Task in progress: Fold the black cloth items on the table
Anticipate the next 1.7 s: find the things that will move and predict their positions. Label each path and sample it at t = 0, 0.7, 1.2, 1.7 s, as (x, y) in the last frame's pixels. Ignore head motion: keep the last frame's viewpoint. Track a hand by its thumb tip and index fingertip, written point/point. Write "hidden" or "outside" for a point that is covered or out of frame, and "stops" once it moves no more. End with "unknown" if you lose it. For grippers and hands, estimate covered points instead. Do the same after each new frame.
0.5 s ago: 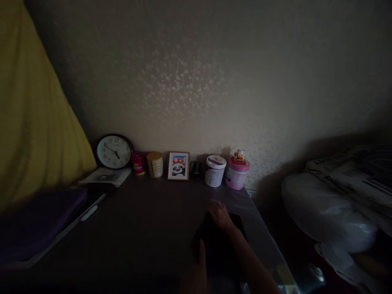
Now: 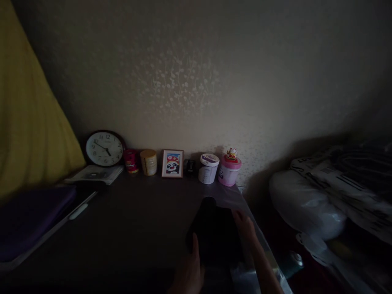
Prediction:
left hand: (199, 267)/(194, 236) (199, 265)/(194, 235) (206, 257)/(199, 241) (203, 257)/(197, 246)
right hand: (235, 211)/(233, 211) (228, 237)/(228, 228) (201, 225)/(201, 215) (194, 228)/(191, 226)

